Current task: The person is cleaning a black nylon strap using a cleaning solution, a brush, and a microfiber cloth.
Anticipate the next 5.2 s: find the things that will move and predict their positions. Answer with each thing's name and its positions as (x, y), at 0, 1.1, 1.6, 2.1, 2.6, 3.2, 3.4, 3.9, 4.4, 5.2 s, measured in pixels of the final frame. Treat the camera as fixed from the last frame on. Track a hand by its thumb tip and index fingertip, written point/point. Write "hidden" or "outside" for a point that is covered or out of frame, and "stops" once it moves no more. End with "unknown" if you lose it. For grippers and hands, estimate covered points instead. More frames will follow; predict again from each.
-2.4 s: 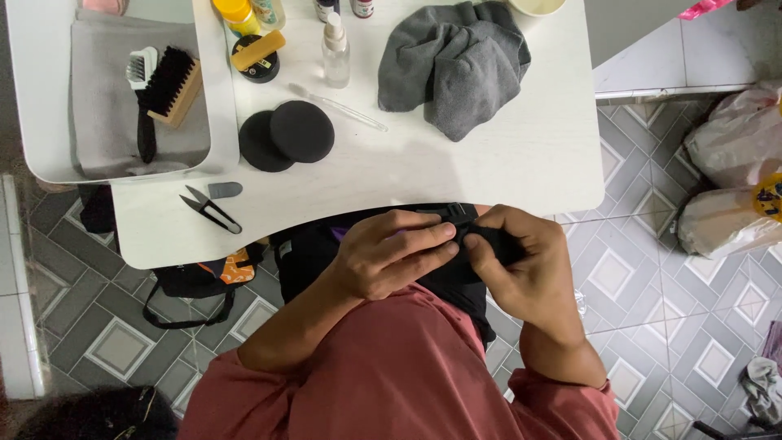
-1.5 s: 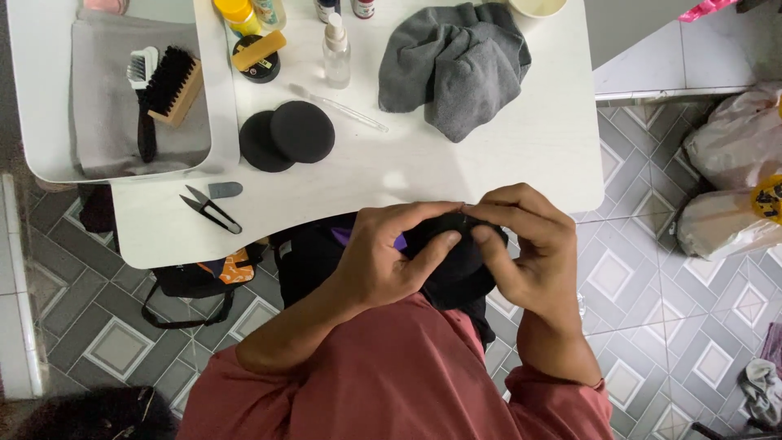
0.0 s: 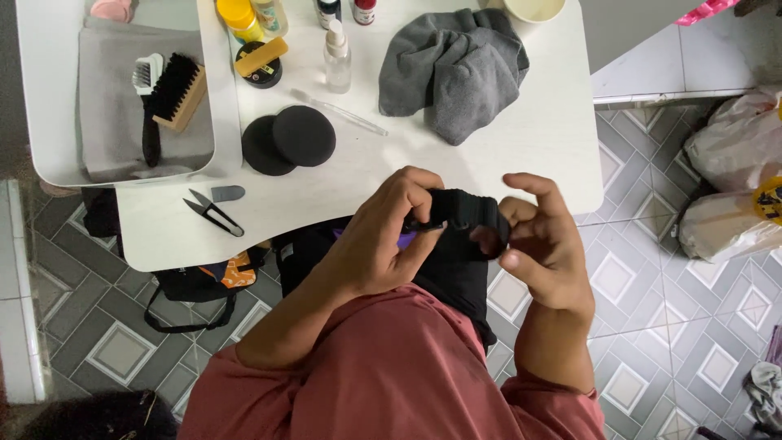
purple and black waist bag with nylon strap: (442, 213) (444, 202) (428, 209) (429, 192) (439, 209) (451, 208) (438, 202) (387, 234) (389, 230) (393, 230)
left hand: (435, 221)/(422, 229) (444, 237)/(460, 165) (460, 246)/(446, 206) (443, 228)/(443, 164) (445, 198)/(451, 154) (433, 214)/(461, 207) (432, 206)/(439, 187) (247, 102)/(265, 83) (288, 117)/(290, 88) (313, 132)/(323, 137)
right hand: (498, 258)/(510, 177) (441, 233)/(434, 220) (454, 238)/(493, 240) (439, 231)/(429, 264) (444, 253)/(429, 266) (480, 237)/(464, 234) (463, 234)/(448, 232) (483, 243)/(468, 239) (499, 248)/(481, 239) (498, 249)/(482, 240)

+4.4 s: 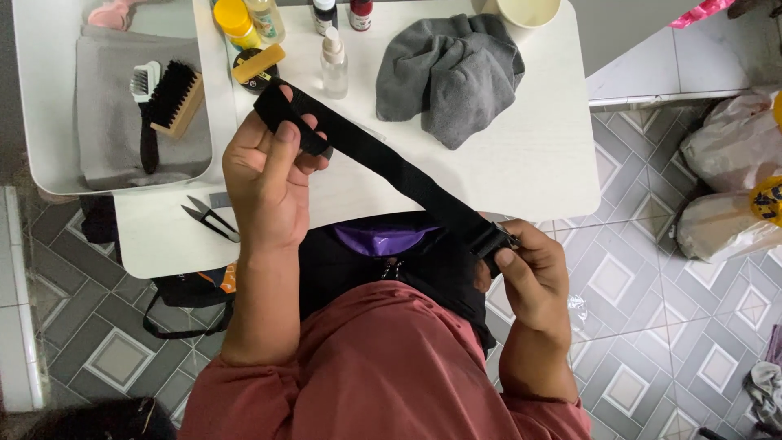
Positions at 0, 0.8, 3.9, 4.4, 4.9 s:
purple and black waist bag with nylon strap: (389, 235) (392, 234) (402, 229) (395, 192) (437, 257)
left hand: (288, 123)/(289, 95) (312, 137)/(322, 142) (180, 133)/(164, 96) (274, 148)/outside (494, 203)/(513, 130)

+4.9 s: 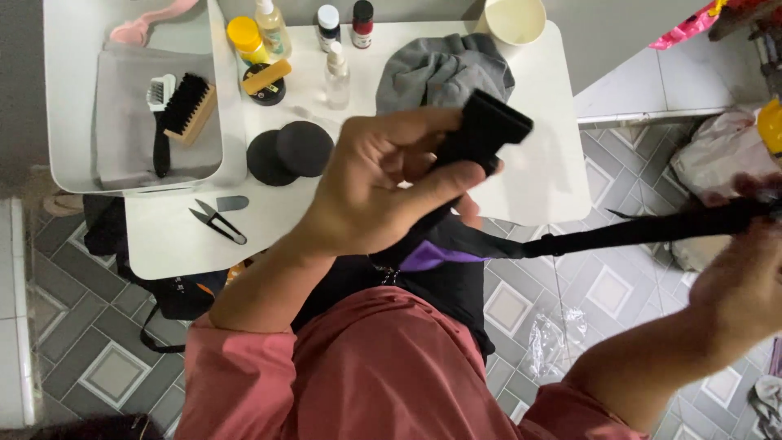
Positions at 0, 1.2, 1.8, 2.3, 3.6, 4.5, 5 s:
purple and black waist bag with nylon strap: (430, 247) (443, 293) (405, 231) (420, 238) (406, 245) (417, 228) (419, 226)
clear plastic toothbrush: hidden hidden hidden hidden (346, 129) (533, 30) (542, 32)
left hand: (476, 181)/(491, 117) (462, 266)/(480, 249) (446, 180)/(430, 183) (458, 192)/(463, 184) (467, 184)/(480, 158) (460, 171)/(468, 156) (461, 172)/(469, 156)
right hand: (767, 218)/(764, 191) (676, 185)/(683, 156) (516, 134)/(523, 128) (527, 126)/(531, 122) (362, 145)/(350, 128) (554, 48)/(548, 43) (550, 38)/(546, 30)

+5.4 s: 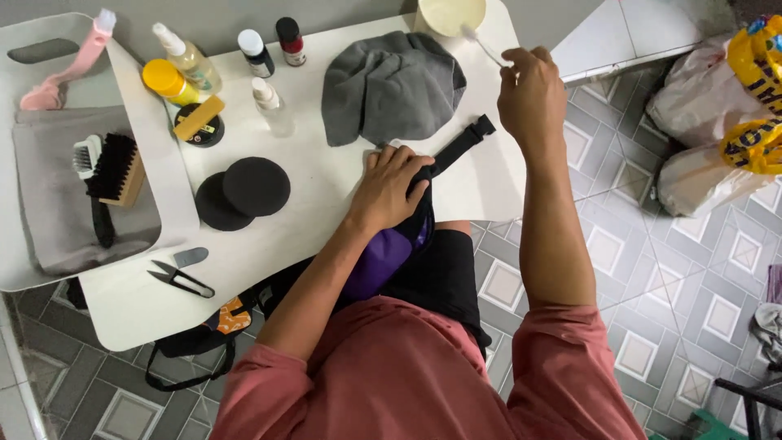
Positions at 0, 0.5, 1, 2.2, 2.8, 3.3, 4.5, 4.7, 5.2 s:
clear plastic toothbrush: (490, 51) (483, 166) (473, 176) (488, 159) (485, 153) (469, 169) (472, 175) (479, 167) (492, 159)
right hand: (512, 71)/(505, 57) (501, 187)/(492, 172) (493, 194)/(481, 180) (504, 181)/(496, 167) (500, 177)/(493, 162) (482, 186)/(474, 183) (489, 194)/(476, 187) (491, 186)/(481, 181) (506, 181)/(497, 168)

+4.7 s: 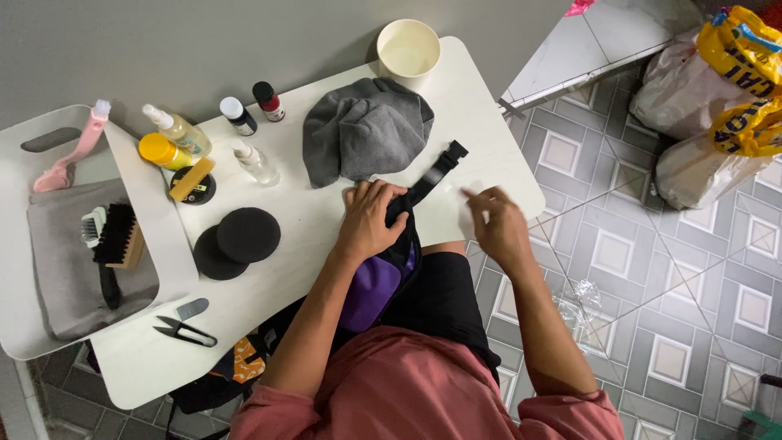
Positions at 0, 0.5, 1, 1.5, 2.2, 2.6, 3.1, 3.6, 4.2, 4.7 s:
clear plastic toothbrush: (456, 189) (467, 180) (472, 174) (484, 161) (443, 202) (465, 183) (456, 191) (443, 197) hidden hidden
right hand: (470, 205)/(460, 202) (484, 199)/(474, 188) (488, 191)/(479, 178) (495, 182)/(489, 167) (465, 216)/(451, 206) (480, 205)/(469, 192) (472, 209)/(461, 198) (467, 209)/(457, 201) unknown

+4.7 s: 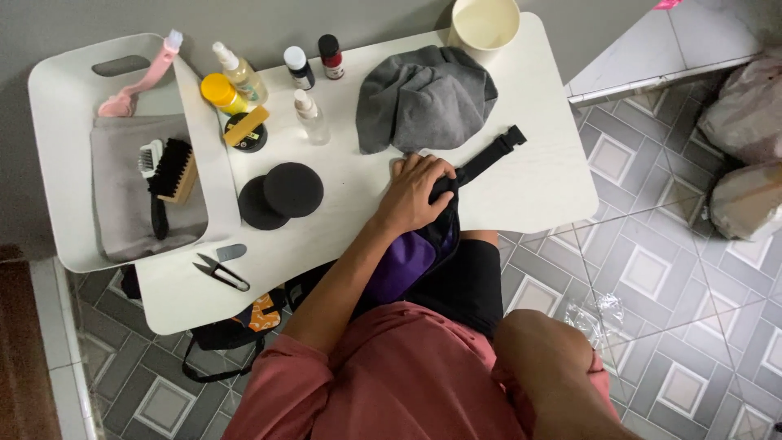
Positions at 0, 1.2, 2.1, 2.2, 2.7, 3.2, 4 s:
purple and black waist bag with nylon strap: (413, 252) (381, 237) (401, 230) (397, 231) (407, 249) (428, 257) (431, 254)
clear plastic toothbrush: hidden (507, 157) (548, 115) (542, 115) (523, 122) (522, 126) (513, 45)
left hand: (449, 195)/(452, 177) (443, 222)/(451, 203) (414, 190)/(443, 181) (412, 194)/(442, 187) (440, 195)/(448, 190) (471, 197)/(468, 180) (470, 188)/(465, 187)
right hand: (495, 383)/(484, 317) (521, 161)/(508, 144) (538, 134)/(533, 133) (535, 137)/(529, 139) (525, 140)/(525, 140) (526, 140)/(525, 142) (534, 66)/(524, 57)

